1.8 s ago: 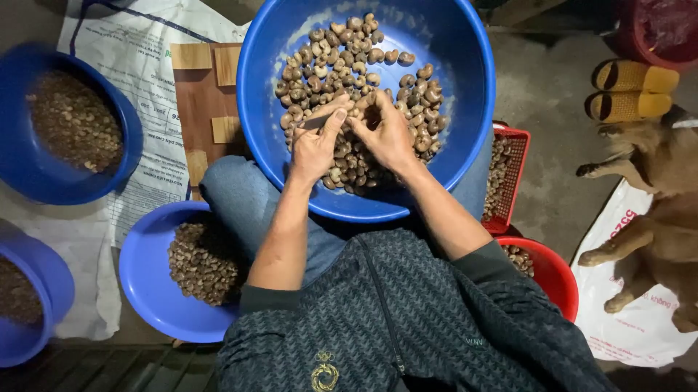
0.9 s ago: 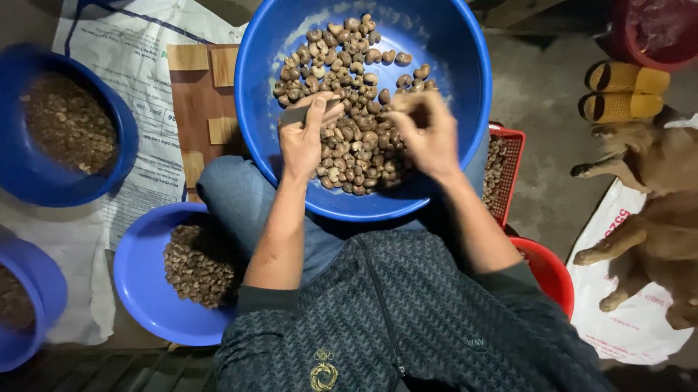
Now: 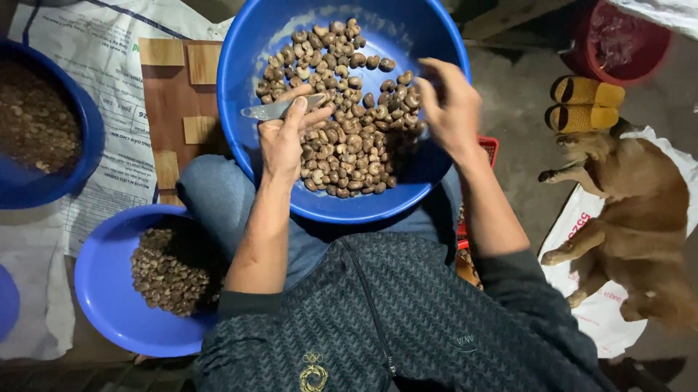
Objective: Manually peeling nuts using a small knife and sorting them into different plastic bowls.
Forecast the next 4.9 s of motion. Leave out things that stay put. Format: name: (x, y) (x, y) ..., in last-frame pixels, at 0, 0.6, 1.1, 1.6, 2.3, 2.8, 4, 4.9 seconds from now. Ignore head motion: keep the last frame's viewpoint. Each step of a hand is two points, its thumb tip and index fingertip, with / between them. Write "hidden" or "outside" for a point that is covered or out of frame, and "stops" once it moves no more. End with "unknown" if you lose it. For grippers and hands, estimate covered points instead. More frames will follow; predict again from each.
small knife: (280, 109) (290, 111) (297, 113) stops
brown cashew nut: hidden hidden (331, 99) (333, 102) (334, 105) (334, 105) (335, 109) (364, 113)
left hand: (304, 103)/(307, 86) (312, 102)/(321, 94) (317, 104)/(323, 93) (316, 104)/(324, 94) (318, 110)/(326, 102) (317, 106)/(325, 98) (325, 111)/(333, 101) (324, 110)/(330, 104)
right hand: (417, 82)/(425, 62) (364, 86)/(370, 75) (339, 103)/(341, 87) (339, 109)/(344, 89) (334, 115)/(341, 85) (332, 115)/(338, 98) (339, 113)/(334, 105) (372, 111)/(375, 98)

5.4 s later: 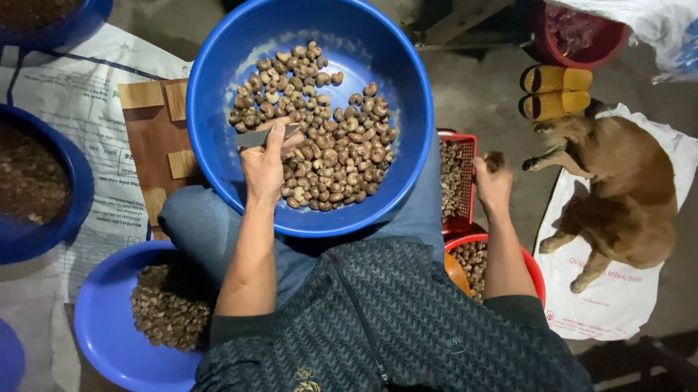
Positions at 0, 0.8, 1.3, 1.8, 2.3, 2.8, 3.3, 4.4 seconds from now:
small knife: (260, 138) (265, 141) (250, 133) (241, 137) (249, 138) stops
left hand: (279, 127)/(288, 121) (285, 131)/(291, 121) (266, 125)/(273, 115) (265, 126)/(267, 112) (271, 125)/(275, 118) stops
right hand: (477, 155)/(487, 156) (683, 8)/outside (344, 101)/(332, 83) (318, 105)/(298, 88) (303, 120)/(306, 110) (295, 126)/(298, 122) (297, 126)/(298, 121) (384, 106)/(378, 95)

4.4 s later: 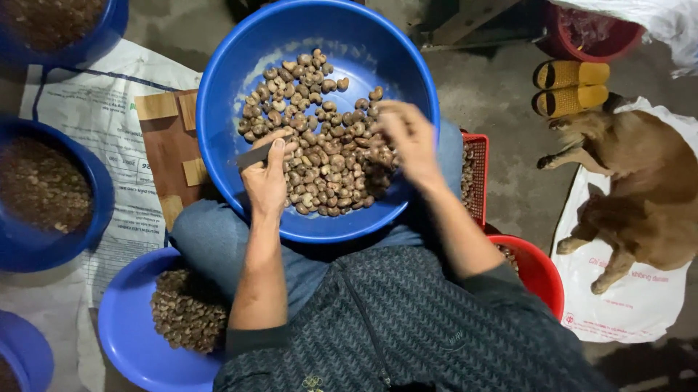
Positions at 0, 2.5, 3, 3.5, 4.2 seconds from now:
small knife: (257, 155) (265, 157) (264, 155) (263, 153) (241, 154)
left hand: (279, 143)/(284, 134) (285, 147)/(291, 140) (286, 147)/(291, 139) (283, 146)/(288, 138) (261, 145)/(264, 134)

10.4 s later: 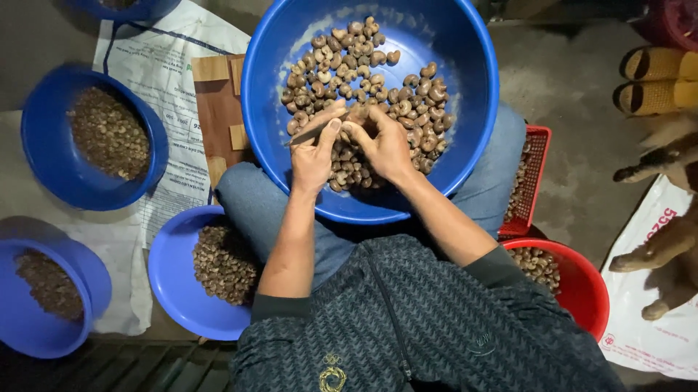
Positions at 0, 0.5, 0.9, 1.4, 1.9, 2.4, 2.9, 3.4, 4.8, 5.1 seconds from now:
right hand: (346, 125)/(352, 118) (359, 109)/(348, 119) (353, 119)/(349, 111) (355, 118)/(361, 106) (351, 120)/(358, 106) (354, 118)/(358, 100) (358, 117)/(358, 98) (358, 115)/(355, 99) (352, 121)/(357, 106) (350, 127)/(358, 107)

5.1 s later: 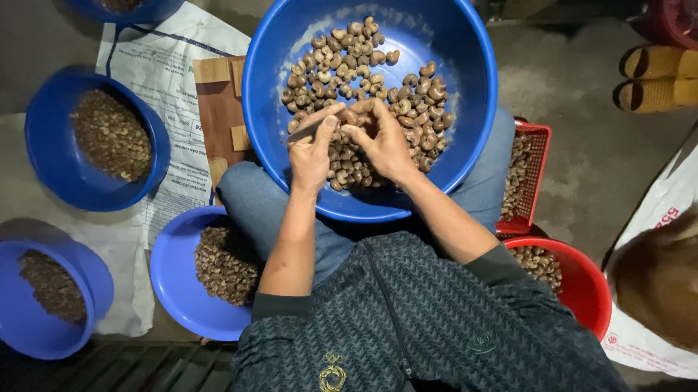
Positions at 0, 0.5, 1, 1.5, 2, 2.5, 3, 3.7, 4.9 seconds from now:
small knife: (309, 131) (304, 128) (282, 125) (290, 125) (296, 126) (310, 131) stops
brown cashew nut: hidden hidden hidden hidden (352, 99) (348, 115) stops
left hand: (337, 120)/(344, 111) (327, 119)/(331, 107) (306, 115)/(311, 104) (308, 118)/(310, 107) (316, 117)/(316, 103) (334, 120)/(342, 111) (336, 121)/(342, 112) (328, 118)/(337, 107) (334, 123)/(342, 115)
right hand: (348, 127)/(357, 107) (514, 100)/(531, 88) (516, 154)/(535, 141) (370, 104)/(364, 87) (352, 106)/(359, 98) (347, 120)/(349, 100) (346, 123)/(346, 102) (350, 119)/(349, 101) (347, 120)/(356, 104)

